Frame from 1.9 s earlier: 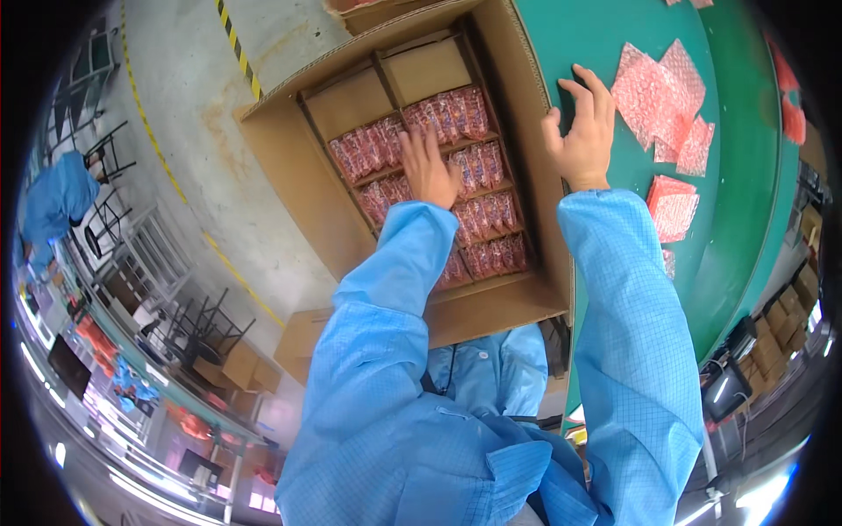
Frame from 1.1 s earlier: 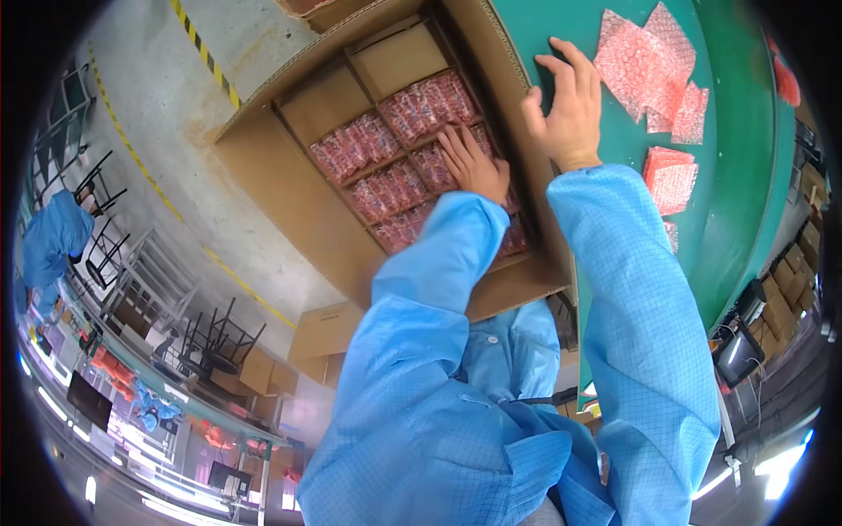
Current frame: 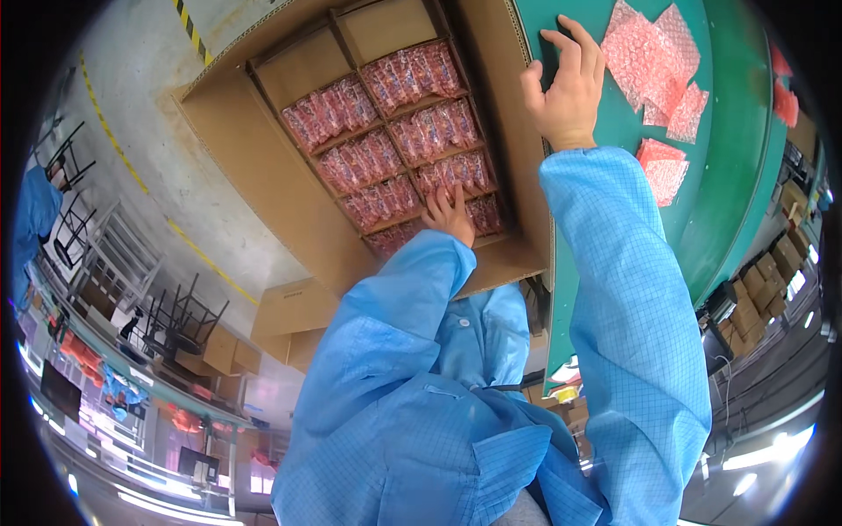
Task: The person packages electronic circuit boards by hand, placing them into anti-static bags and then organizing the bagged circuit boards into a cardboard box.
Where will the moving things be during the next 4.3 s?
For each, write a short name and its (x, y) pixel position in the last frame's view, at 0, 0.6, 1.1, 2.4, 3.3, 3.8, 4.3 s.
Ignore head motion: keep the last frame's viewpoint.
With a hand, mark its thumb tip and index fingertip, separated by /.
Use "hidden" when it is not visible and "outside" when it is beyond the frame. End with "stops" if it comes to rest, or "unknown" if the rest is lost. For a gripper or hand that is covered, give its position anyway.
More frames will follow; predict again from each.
left hand: (466, 218)/(459, 185) (480, 251)/(469, 222) (488, 246)/(473, 218) (424, 233)/(406, 212) (396, 183)/(365, 159) (397, 172)/(372, 149) (384, 132)/(354, 109)

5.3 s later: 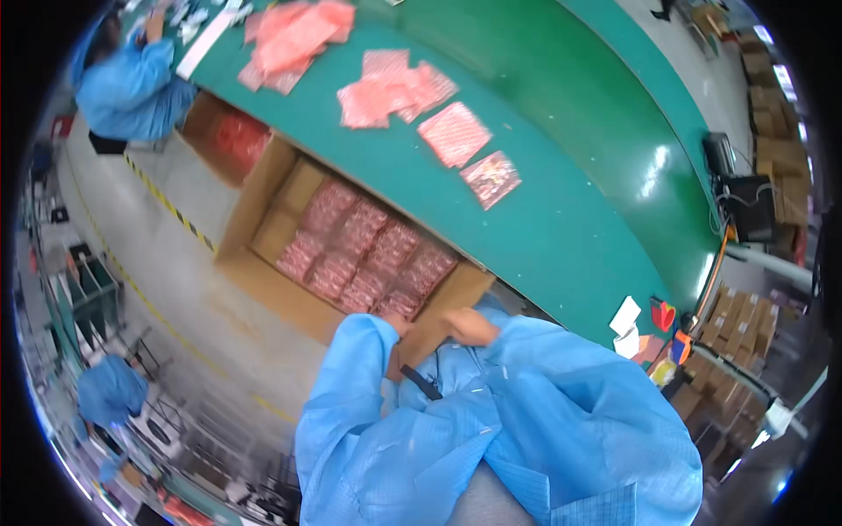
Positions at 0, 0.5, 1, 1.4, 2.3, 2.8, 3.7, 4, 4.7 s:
large cardboard box with dividers: (349, 256) (316, 232) stops
small circuit board: hidden outside outside outside outside (571, 142) (592, 273) (587, 279) (579, 269)
pink anti-static bubble bag: hidden hidden hidden (427, 131) (451, 136) (440, 133) (553, 230) (536, 227) (530, 232)
left hand: (410, 317)/(407, 315) (485, 219)/(479, 181) (490, 197)/(476, 163) (445, 166)/(421, 133) (451, 169)/(447, 145) (438, 160)/(430, 143) (544, 245)/(551, 233) (538, 232)/(538, 225) (528, 241)/(527, 237)
right hand: (442, 326)/(433, 311) (535, 274)/(533, 269) (571, 305)/(568, 305) (581, 276)/(580, 277) (407, 18)/outside (550, 163)/(569, 145) (576, 267)/(571, 270) (573, 279)/(569, 275) (560, 276)/(563, 267)

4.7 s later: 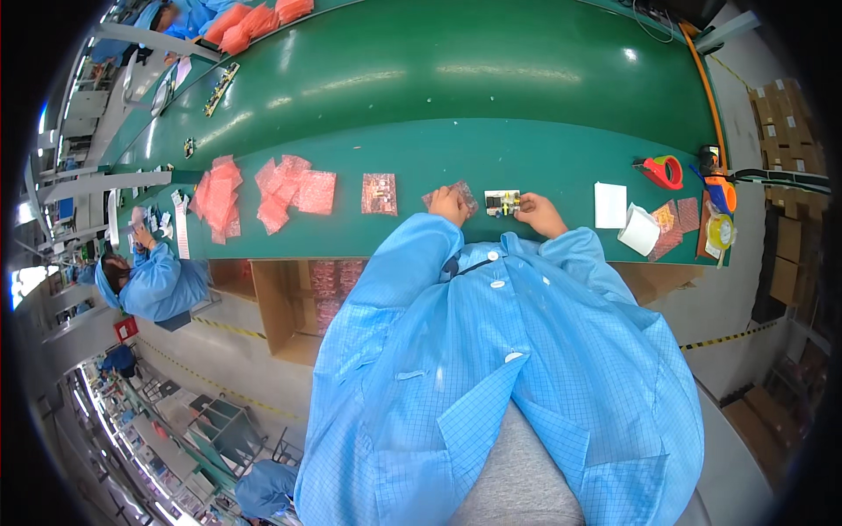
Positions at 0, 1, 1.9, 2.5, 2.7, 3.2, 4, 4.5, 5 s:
small circuit board: (503, 203) (480, 206) (463, 204) (424, 194) stops
pink anti-static bubble bag: (450, 201) (456, 204) (457, 204) (427, 194) stops
small circuit board: (203, 101) (203, 101) (203, 101) (203, 101) (203, 101) (203, 101) (203, 101) (238, 94) (337, 123)
small circuit board: (205, 88) (205, 88) (205, 88) (205, 88) (205, 88) (205, 88) (205, 88) (242, 91) (374, 124)
small circuit board: (193, 118) (193, 118) (193, 118) (193, 118) (193, 118) (193, 118) (193, 118) (225, 100) (333, 125)
left hand: (462, 206)/(458, 205) (464, 214)/(465, 210) (462, 206)/(464, 201) (433, 210)/(425, 198) (385, 204)/(373, 197) (340, 204)/(334, 199) (352, 227)/(347, 225) (347, 222)/(341, 222) (360, 200)/(326, 188)
right hand: (515, 214)/(517, 203) (494, 205)/(495, 203) (478, 207)/(479, 196) (440, 192)/(438, 179) (432, 187)/(430, 174) (371, 116)/(368, 103) (264, 70)/(261, 45) (288, 89)/(291, 71) (447, 154)/(454, 128)

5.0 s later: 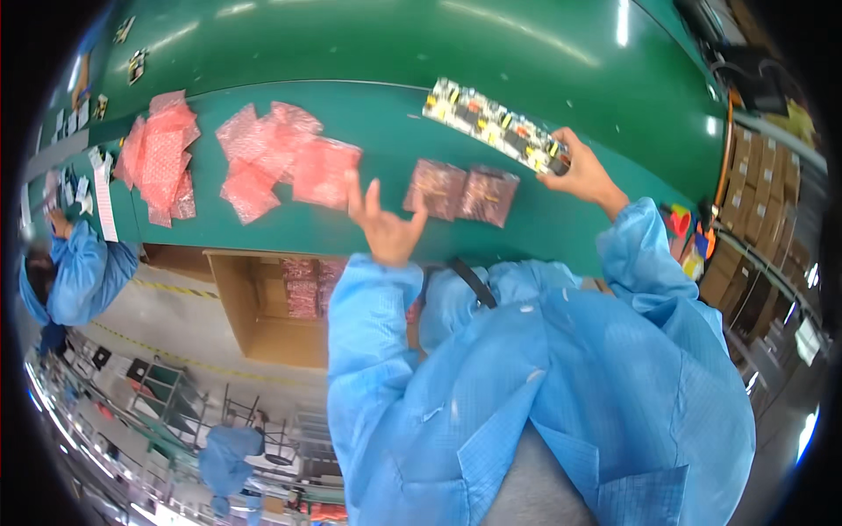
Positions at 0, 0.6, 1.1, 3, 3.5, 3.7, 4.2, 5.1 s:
small circuit board: (493, 126) (561, 260) (575, 211) (543, 228) (555, 248) (555, 255) (554, 216) (543, 224)
small circuit board: (542, 151) (596, 271) (593, 223) (595, 231) stops
small circuit board: (447, 103) (530, 254) (547, 213) (536, 149) stops
pink anti-static bubble bag: hidden hidden hidden (384, 148) (523, 220) (516, 216) (517, 215) (524, 208)
left hand: (412, 197)/(373, 179) (521, 263)/(534, 236) (533, 226)/(540, 198) (395, 170)/(389, 164) (529, 234)/(529, 227) (524, 222)/(522, 216) (519, 223)/(519, 221) (519, 216)/(524, 215)
right hand: (541, 170)/(551, 135) (590, 283)/(597, 254) (576, 235)/(603, 206) (555, 221)/(551, 223) (563, 260)/(562, 252) (564, 266)/(563, 257) (559, 234)/(558, 224) (545, 240)/(550, 231)

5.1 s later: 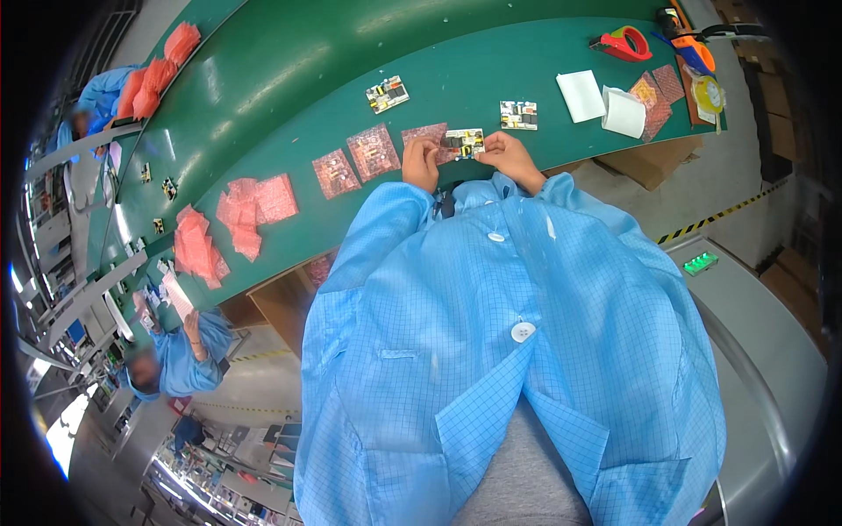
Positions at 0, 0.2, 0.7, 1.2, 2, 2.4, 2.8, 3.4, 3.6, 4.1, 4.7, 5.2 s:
small circuit board: (463, 143) (462, 146) (467, 146) (457, 157) (452, 160) (445, 153) (418, 145) stops
small circuit board: (518, 114) (518, 114) (518, 114) (518, 114) (518, 114) (518, 114) (518, 114) (510, 114) (514, 119) (509, 117) (489, 134) (522, 149)
pink anti-static bubble bag: (425, 142) (431, 144) (439, 147) (436, 158) (445, 160) (442, 153) (418, 145) stops
pink anti-static bubble bag: hidden hidden hidden hidden hidden hidden hidden hidden hidden (278, 192) (282, 203) (478, 143)
left hand: (433, 151)/(433, 148) (437, 153)/(437, 150) (443, 154)/(443, 152) (441, 164)/(441, 161) (452, 162)/(452, 158) (416, 142)/(410, 131) (428, 161)/(436, 168) (375, 130)/(357, 108) (388, 113)/(368, 87) (309, 163)/(292, 168) (287, 201)/(282, 201) (485, 164)/(484, 153)
right hand: (476, 157)/(481, 146) (474, 156)/(479, 147) (480, 144)/(486, 151) (468, 162)/(475, 160) (464, 164)/(468, 159) (466, 154)/(462, 151) (425, 139)/(426, 130) (512, 135)/(514, 96) (525, 138)/(526, 99) (511, 132)/(509, 97) (500, 127)/(507, 131) (536, 154)/(537, 151)

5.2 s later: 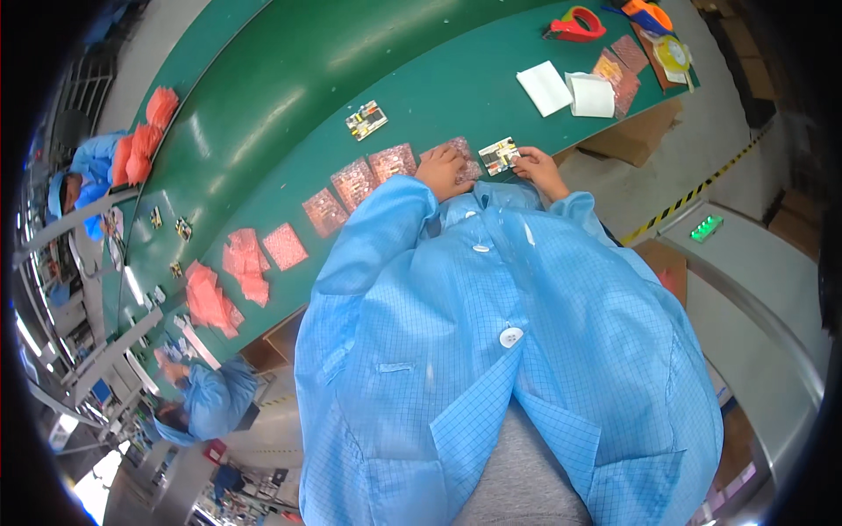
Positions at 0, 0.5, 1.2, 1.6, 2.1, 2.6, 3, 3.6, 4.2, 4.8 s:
small circuit board: (499, 155) (494, 145) (483, 155) (476, 154) (465, 159) (455, 157) stops
small circuit board: (366, 120) (366, 120) (366, 120) (366, 120) (366, 120) (366, 120) (366, 120) (366, 120) (357, 125) (420, 98)
pink anti-static bubble bag: (284, 246) (284, 246) (284, 246) (284, 246) (284, 246) (284, 246) (284, 246) (284, 246) (287, 251) (322, 137)
left hand: (465, 177)/(462, 167) (471, 162)/(465, 157) (455, 161)/(455, 157) (454, 164)/(454, 160) (450, 164)/(450, 159) (450, 165)/(451, 159) (439, 151)/(423, 134) (373, 199)/(373, 195) (301, 254)/(292, 255) (342, 155)/(338, 151)
right hand: (513, 156)/(514, 154) (508, 156)/(508, 149) (499, 166)/(498, 157) (492, 159)/(492, 158) (478, 164)/(478, 163) (472, 165)/(470, 162) (471, 161)/(465, 160) (453, 151)/(453, 137) (386, 133)/(367, 109) (411, 102)/(438, 82)

